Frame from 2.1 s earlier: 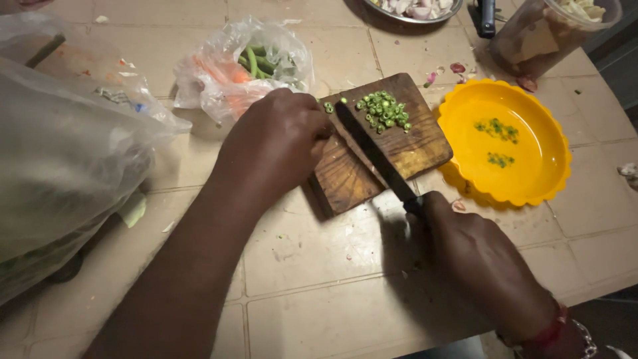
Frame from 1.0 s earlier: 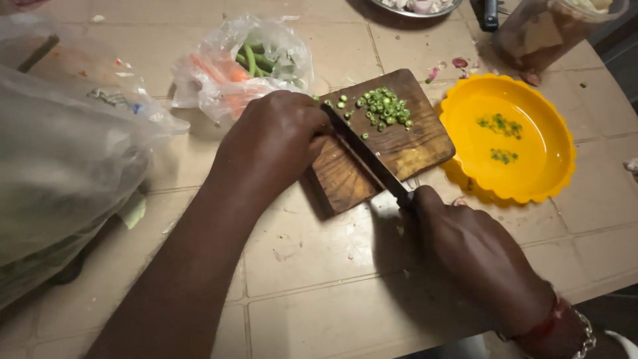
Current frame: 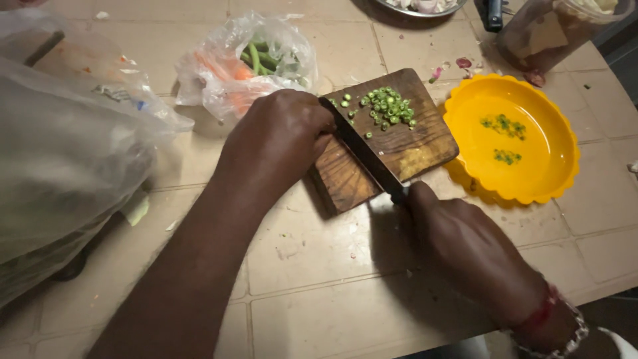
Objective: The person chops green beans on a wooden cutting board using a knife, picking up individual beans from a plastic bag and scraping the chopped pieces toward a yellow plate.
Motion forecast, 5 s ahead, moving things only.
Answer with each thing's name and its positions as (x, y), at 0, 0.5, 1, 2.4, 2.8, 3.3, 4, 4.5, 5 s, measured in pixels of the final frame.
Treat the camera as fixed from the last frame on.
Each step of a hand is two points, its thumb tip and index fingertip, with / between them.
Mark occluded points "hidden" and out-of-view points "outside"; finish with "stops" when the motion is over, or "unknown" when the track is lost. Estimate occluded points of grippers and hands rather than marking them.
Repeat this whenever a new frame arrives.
black-handled kitchen knife: (367, 156) (373, 159) (378, 160) (385, 162) (381, 162) (368, 152) (383, 156) (379, 161) (376, 160)
right hand: (416, 221)/(420, 208) (420, 223)/(429, 213) (414, 230)/(426, 216) (414, 223)/(437, 218) (411, 221)/(433, 220) (407, 207)/(413, 203) (425, 223)/(430, 213) (408, 223)/(423, 217) (419, 223)/(425, 205)

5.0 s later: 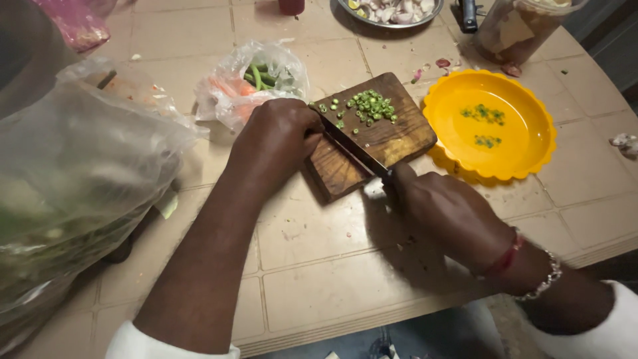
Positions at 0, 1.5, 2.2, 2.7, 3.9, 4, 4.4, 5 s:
right hand: (400, 200)/(403, 185) (403, 200)/(415, 192) (388, 194)/(399, 188) (386, 193)/(397, 190) (388, 190)/(402, 187) (386, 193)/(401, 189) (383, 191)/(399, 190) (396, 195)/(407, 185)

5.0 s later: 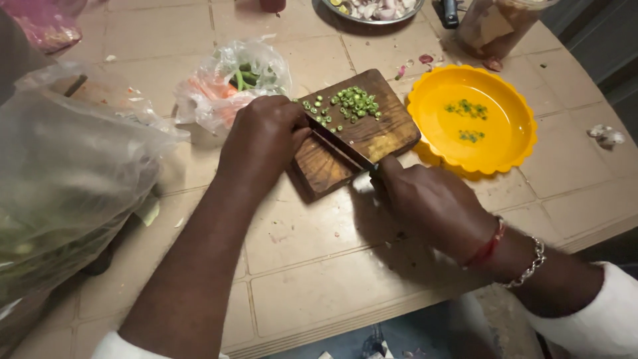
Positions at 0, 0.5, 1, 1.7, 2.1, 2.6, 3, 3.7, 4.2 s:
right hand: (383, 191)/(394, 181) (376, 188)/(390, 183) (373, 189)/(382, 186) (381, 189)/(394, 176) (380, 189)/(394, 180) (367, 187)/(376, 181) (383, 195)/(394, 182) (376, 193)/(388, 188) (369, 221)/(383, 185)

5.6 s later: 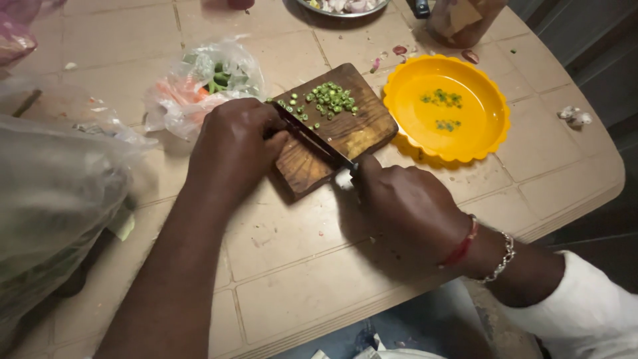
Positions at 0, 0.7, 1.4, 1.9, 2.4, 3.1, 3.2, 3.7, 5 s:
black-handled kitchen knife: (316, 139) (318, 142) (316, 140) (318, 134) (311, 137) (323, 146) (325, 148) (325, 137) (327, 138)
right hand: (351, 204)/(370, 186) (366, 193)/(371, 184) (356, 205)/(374, 185) (354, 182)/(369, 175) (346, 183)/(360, 177) (375, 193)/(380, 183) (379, 193)/(386, 185) (365, 186)/(377, 177) (372, 190)/(385, 182)

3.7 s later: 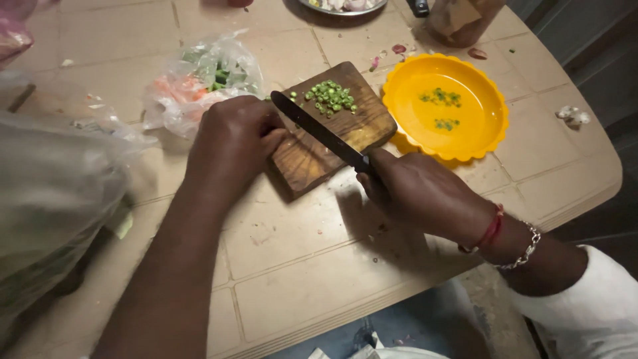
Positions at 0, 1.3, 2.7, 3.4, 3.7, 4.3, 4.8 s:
black-handled kitchen knife: (324, 135) (326, 136) (321, 143) (336, 147) (323, 144) (313, 141) (325, 143)
right hand: (363, 185)/(375, 175) (370, 188)/(383, 180) (366, 196)/(373, 188) (378, 193)/(391, 185) (369, 195)/(381, 191) (354, 184)/(363, 185) (371, 211)/(385, 187)

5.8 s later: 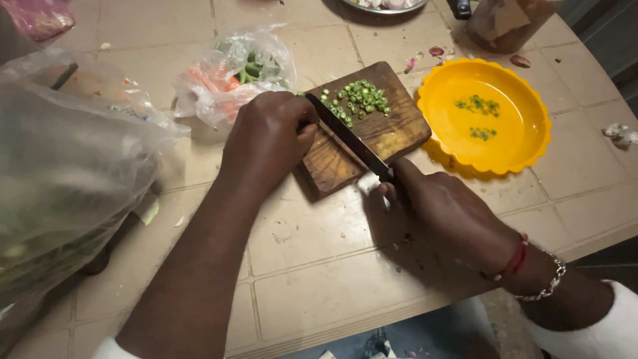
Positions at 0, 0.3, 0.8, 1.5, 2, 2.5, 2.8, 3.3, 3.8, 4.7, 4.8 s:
right hand: (394, 195)/(396, 178) (386, 194)/(390, 182) (387, 186)/(392, 184) (397, 192)/(401, 190) (400, 202)/(408, 185) (394, 197)/(403, 190) (394, 194)/(392, 174) (405, 204)/(412, 191) (390, 199)/(399, 192) (393, 199)/(403, 200) (392, 204)/(401, 200)

